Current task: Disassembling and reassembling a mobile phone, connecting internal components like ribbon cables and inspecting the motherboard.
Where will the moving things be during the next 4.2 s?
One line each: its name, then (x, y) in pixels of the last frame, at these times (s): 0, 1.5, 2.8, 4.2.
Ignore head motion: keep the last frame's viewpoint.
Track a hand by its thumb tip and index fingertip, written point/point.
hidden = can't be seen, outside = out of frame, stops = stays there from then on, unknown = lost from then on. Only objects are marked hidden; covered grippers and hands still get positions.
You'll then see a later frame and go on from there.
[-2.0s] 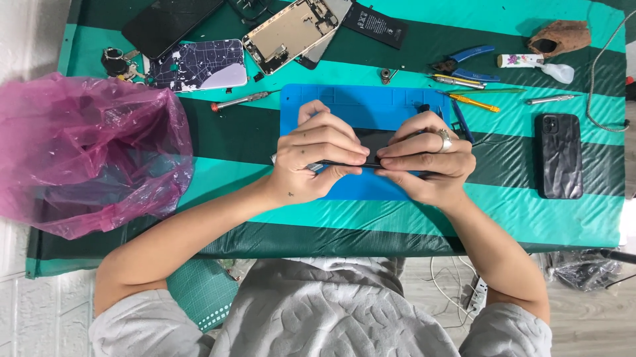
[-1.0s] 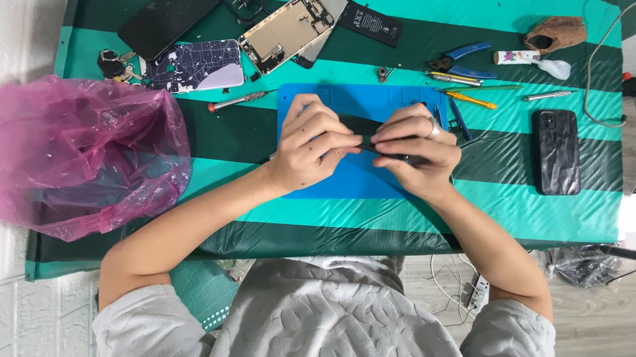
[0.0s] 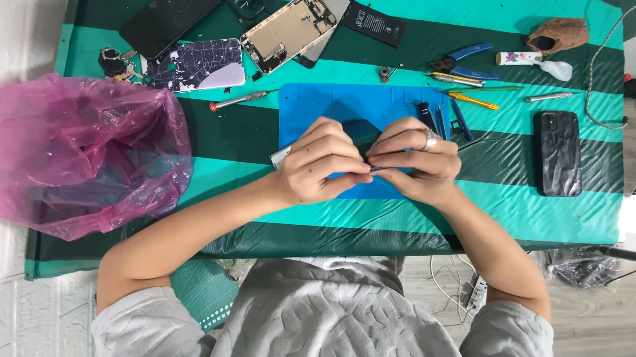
black smartphone with squarer corners: (364, 151) (368, 145) (365, 121) (452, 31)
left hand: (378, 176)/(372, 170) (352, 151)/(362, 152) (350, 147)/(350, 115) (325, 100)/(324, 76)
right hand: (366, 169)/(372, 165) (375, 168)/(378, 174) (371, 133)/(385, 142) (452, 62)/(467, 43)

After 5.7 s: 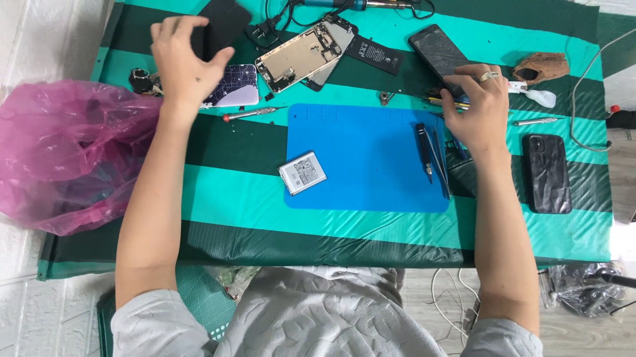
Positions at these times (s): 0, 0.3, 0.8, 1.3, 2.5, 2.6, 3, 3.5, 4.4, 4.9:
black smartphone with rounded corners and glossy cracked screen: (217, 30) (328, 88) (368, 133) (370, 130) (363, 133) (362, 133) (362, 133) (360, 133) (364, 125) (363, 117)
left hand: (230, 49)/(205, 22) (329, 116)/(320, 76) (371, 146)/(366, 113) (369, 152)/(361, 108) (357, 152)/(355, 108) (355, 152)/(355, 109) (354, 154)/(355, 109) (352, 154)/(355, 110) (358, 152)/(352, 102) (333, 121)/(359, 105)
right hand: (444, 89)/(445, 79) (427, 100)/(426, 88) (370, 161)/(377, 103) (360, 171)/(373, 100) (353, 176)/(369, 104) (352, 177)/(369, 105) (351, 177)/(370, 103) (350, 177)/(369, 105) (364, 167)/(372, 105) (374, 149)/(379, 101)

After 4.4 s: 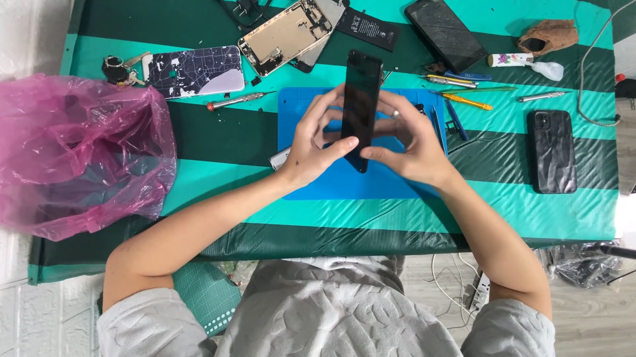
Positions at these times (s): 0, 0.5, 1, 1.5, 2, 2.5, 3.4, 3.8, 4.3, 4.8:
black smartphone with rounded corners and glossy cracked screen: (360, 111) (357, 102) (345, 96) (353, 109) (358, 117) (355, 105) (357, 116) (346, 118) (347, 114) (358, 121)
left hand: (354, 139)/(345, 85) (326, 107)/(353, 87) (321, 98)/(360, 97) (350, 125)/(350, 82) (361, 140)/(362, 93) (322, 106)/(344, 103) (335, 108)/(346, 89) (353, 136)/(355, 104) (351, 132)/(363, 93) (362, 158)/(365, 98)
right hand: (361, 155)/(368, 88) (371, 135)/(375, 82) (435, 83)/(433, 81) (426, 98)/(426, 93) (425, 122)/(420, 104) (376, 138)/(373, 135) (393, 116)/(398, 157) (431, 102)/(452, 109) (425, 121)/(431, 117) (428, 125)/(425, 120)

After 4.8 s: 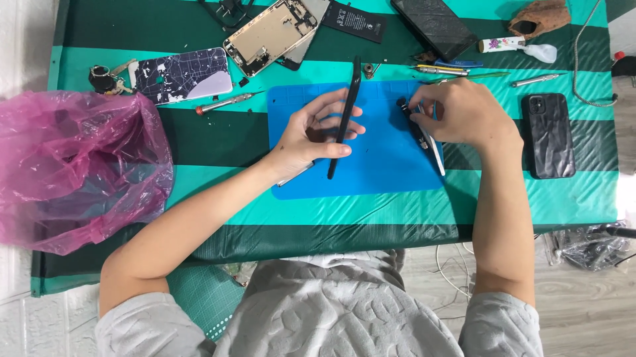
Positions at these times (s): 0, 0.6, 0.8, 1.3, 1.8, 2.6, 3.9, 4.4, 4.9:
black smartphone with rounded corners and glossy cracked screen: (345, 117) (337, 91) (345, 110) (347, 129) (347, 129) (341, 126) (343, 125) (349, 126) (354, 132)
green plastic pry tool: (474, 76) (474, 76) (474, 76) (474, 76) (479, 76) (406, 99) (413, 72) (430, 50) (445, 44)
left hand: (352, 154)/(351, 93) (341, 126)/(327, 63) (343, 138)/(344, 99) (348, 152)/(355, 128) (341, 153)/(356, 128) (311, 144)/(344, 109) (320, 144)/(338, 107) (317, 150)/(343, 118) (313, 152)/(338, 101)
right hand: (419, 116)/(415, 111) (462, 75)/(453, 74) (487, 73)/(481, 63) (488, 74)/(479, 69) (492, 79)/(490, 72) (385, 129)/(380, 117) (389, 99)/(398, 87) (437, 60)/(427, 59) (450, 53)/(453, 49)

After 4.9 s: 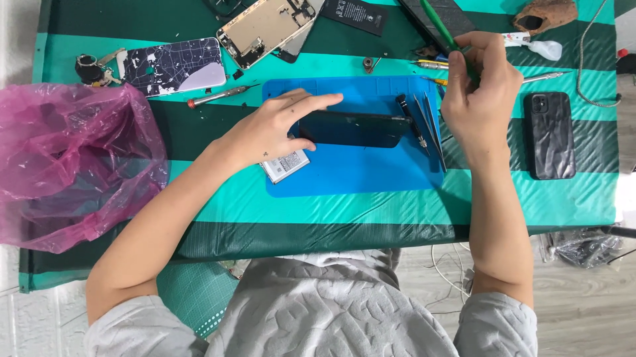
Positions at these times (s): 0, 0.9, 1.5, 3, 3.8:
black smartphone with rounded corners and glossy cracked screen: (353, 129) (351, 127) (346, 121) (342, 121) (341, 119)
green plastic pry tool: (449, 40) (442, 41) (430, 37) (413, 162) (411, 170)
left hand: (310, 149)/(337, 96) (313, 146)/(338, 101) (318, 148)/(325, 93) (338, 145)/(354, 105) (318, 152)/(341, 107)
right hand: (454, 49)/(457, 44) (452, 54)/(452, 45) (444, 61)/(426, 59) (383, 151)/(381, 157) (387, 151)/(379, 150)

